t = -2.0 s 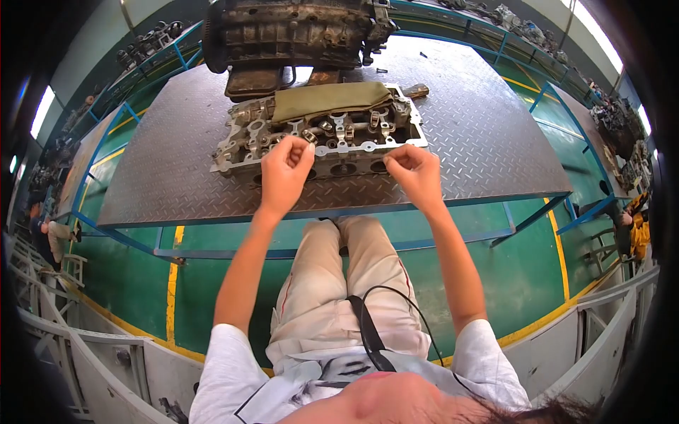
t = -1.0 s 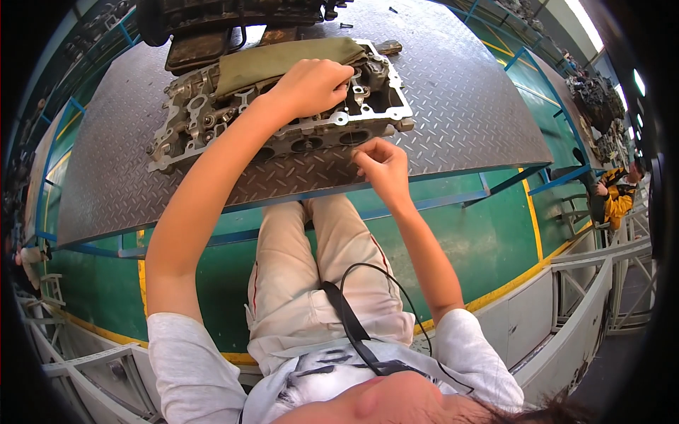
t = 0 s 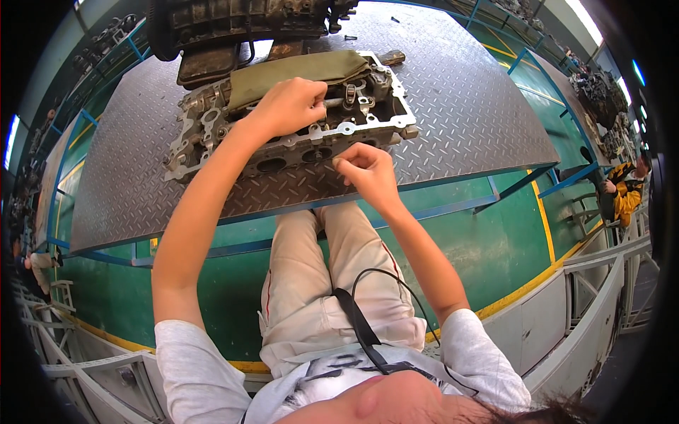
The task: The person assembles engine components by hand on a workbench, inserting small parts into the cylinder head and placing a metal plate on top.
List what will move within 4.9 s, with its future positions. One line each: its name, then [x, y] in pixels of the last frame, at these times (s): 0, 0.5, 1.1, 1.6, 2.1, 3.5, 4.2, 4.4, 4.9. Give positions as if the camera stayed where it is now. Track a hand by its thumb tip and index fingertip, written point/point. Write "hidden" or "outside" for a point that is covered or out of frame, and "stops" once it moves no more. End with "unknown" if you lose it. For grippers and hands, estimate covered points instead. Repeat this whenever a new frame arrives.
small thin metal wire: [335, 160] [337, 159] [302, 161] [302, 177] [320, 177] hidden hidden hidden hidden
left hand: [318, 105]/[310, 100] [295, 96]/[287, 92] [281, 110]/[274, 104] [246, 94]/[236, 93] [241, 88]/[231, 89] [234, 246]/[232, 230] [290, 284]/[287, 282] [286, 282]/[283, 279] [294, 284]/[288, 285]
right hand: [339, 163]/[340, 166] [340, 162]/[341, 164] [303, 169]/[306, 169] [305, 178]/[307, 179] [322, 180]/[325, 181] [351, 257]/[341, 233] [314, 289]/[319, 290] [315, 286]/[319, 285] [323, 273]/[323, 272]

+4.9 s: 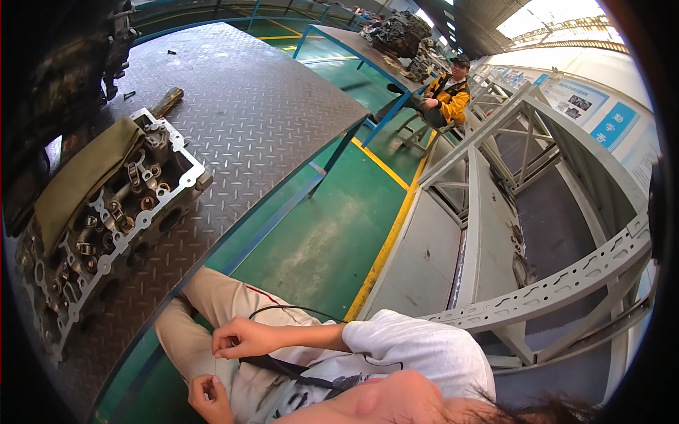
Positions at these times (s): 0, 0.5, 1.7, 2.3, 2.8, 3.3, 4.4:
left hand: [210, 376]/[207, 380] [216, 375]/[215, 378] [224, 367]/[221, 366] [214, 366]/[214, 368] [207, 368]/[206, 369] [216, 373]/[214, 370] [223, 365]/[215, 359]
right hand: [220, 356]/[221, 355] [221, 349]/[224, 348] [229, 360]/[230, 356] [230, 350]/[228, 348] [229, 350]/[229, 347] [227, 344]/[226, 341] [230, 352]/[226, 349]

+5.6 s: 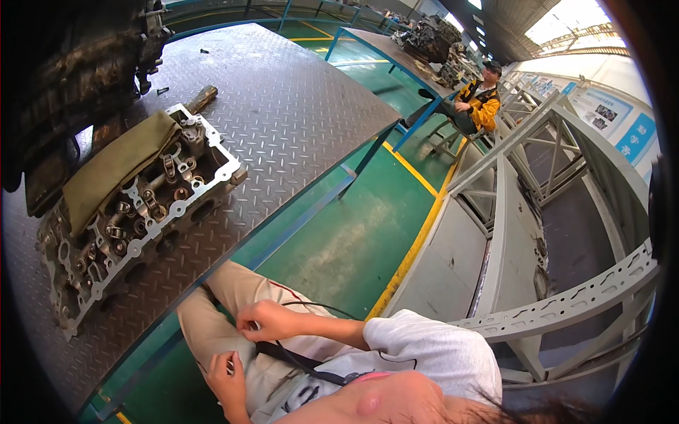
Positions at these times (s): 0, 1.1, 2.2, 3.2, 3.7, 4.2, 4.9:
small thin metal wire: hidden hidden hidden [205, 365] [114, 286] [97, 279] hidden
left hand: [236, 357]/[233, 358] [255, 358]/[250, 359] [248, 366]/[242, 365] [219, 385]/[215, 385] [137, 317]/[135, 317] [121, 304]/[119, 307] [84, 314]/[83, 316]
right hand: [248, 334]/[246, 330] [264, 336]/[262, 331] [250, 359]/[247, 356] [211, 355]/[206, 353] [123, 284]/[119, 279] [103, 274]/[102, 269] [119, 307]/[122, 298]

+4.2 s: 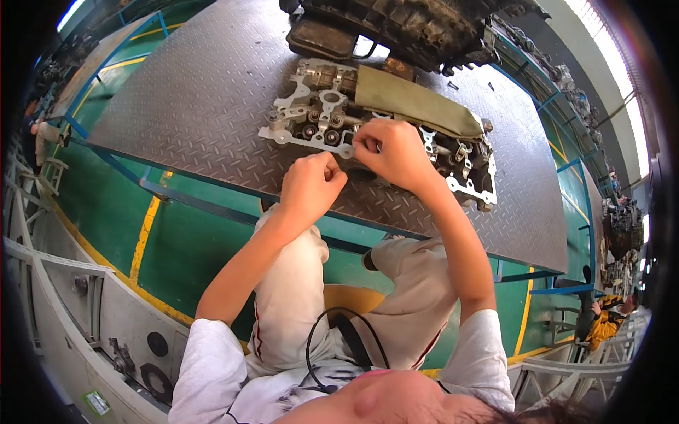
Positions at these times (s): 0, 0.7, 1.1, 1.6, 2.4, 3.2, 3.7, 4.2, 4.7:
left hand: [338, 174]/[333, 174] [309, 143]/[303, 142] [326, 147]/[309, 145] [299, 165]/[285, 164] [299, 169]/[290, 164] [289, 169]/[285, 165] [300, 176]/[296, 171] [322, 211]/[321, 206] [333, 216]/[325, 226]
right hand: [364, 148]/[366, 146] [361, 179]/[369, 178] [353, 196]/[355, 190] [287, 219]/[297, 195] [277, 217]/[278, 205] [278, 218]/[283, 215] [296, 215]/[295, 202] [333, 194]/[332, 199] [337, 210]/[338, 206]

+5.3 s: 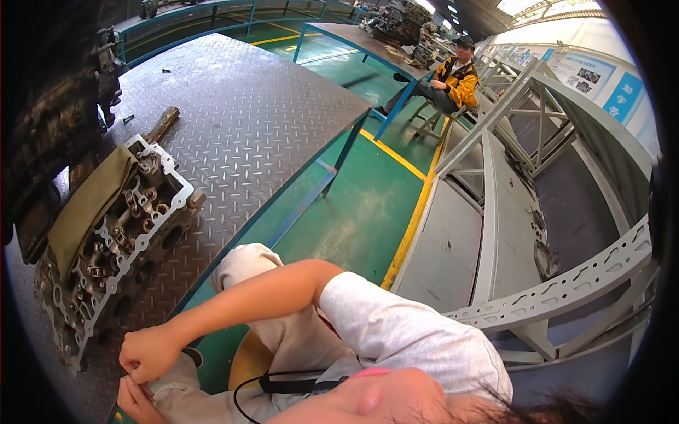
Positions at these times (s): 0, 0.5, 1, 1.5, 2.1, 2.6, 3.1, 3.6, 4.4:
small thin metal wire: hidden hidden hidden hidden [95, 339] [94, 333] [93, 323] [55, 316] hidden
left hand: [129, 377]/[142, 389] [111, 375]/[122, 379] [91, 363]/[105, 365] [102, 346]/[103, 345] [92, 353]/[109, 358] [89, 349]/[107, 351] [89, 346]/[104, 351] [73, 346]/[61, 337] [63, 356]/[50, 336]
right hand: [141, 380]/[149, 377] [125, 380]/[137, 385] [112, 369]/[120, 368] [115, 347]/[114, 339] [99, 327]/[103, 324] [100, 319]/[104, 316] [101, 310]/[102, 303] [60, 312]/[58, 303] unknown

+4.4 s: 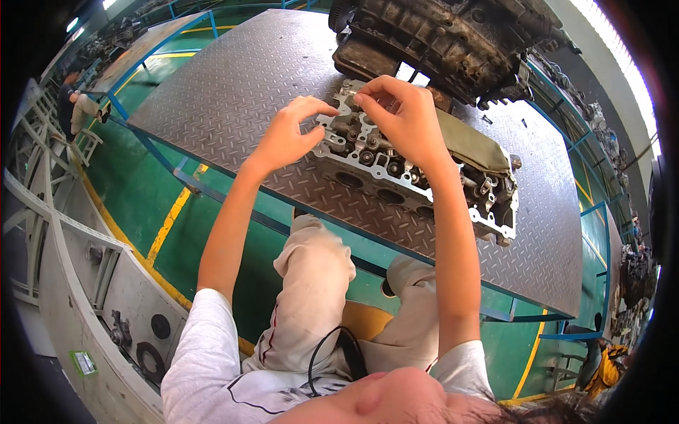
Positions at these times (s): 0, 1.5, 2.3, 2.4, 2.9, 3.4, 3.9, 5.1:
small thin metal wire: [354, 99] hidden hidden hidden [330, 271] hidden hidden hidden
left hand: [318, 130]/[333, 113] [294, 109]/[294, 97] [310, 127]/[304, 123] [319, 127]/[312, 121] [313, 130]/[308, 125] [298, 120]/[308, 105] [289, 111]/[294, 99] [312, 121]/[305, 110]
right hand: [363, 100]/[366, 97] [537, 234]/[537, 235] [252, 352]/[247, 348] [303, 332]/[298, 328] [343, 272]/[343, 267] [329, 270]/[329, 259] [323, 261]/[323, 254] [324, 265]/[320, 260]

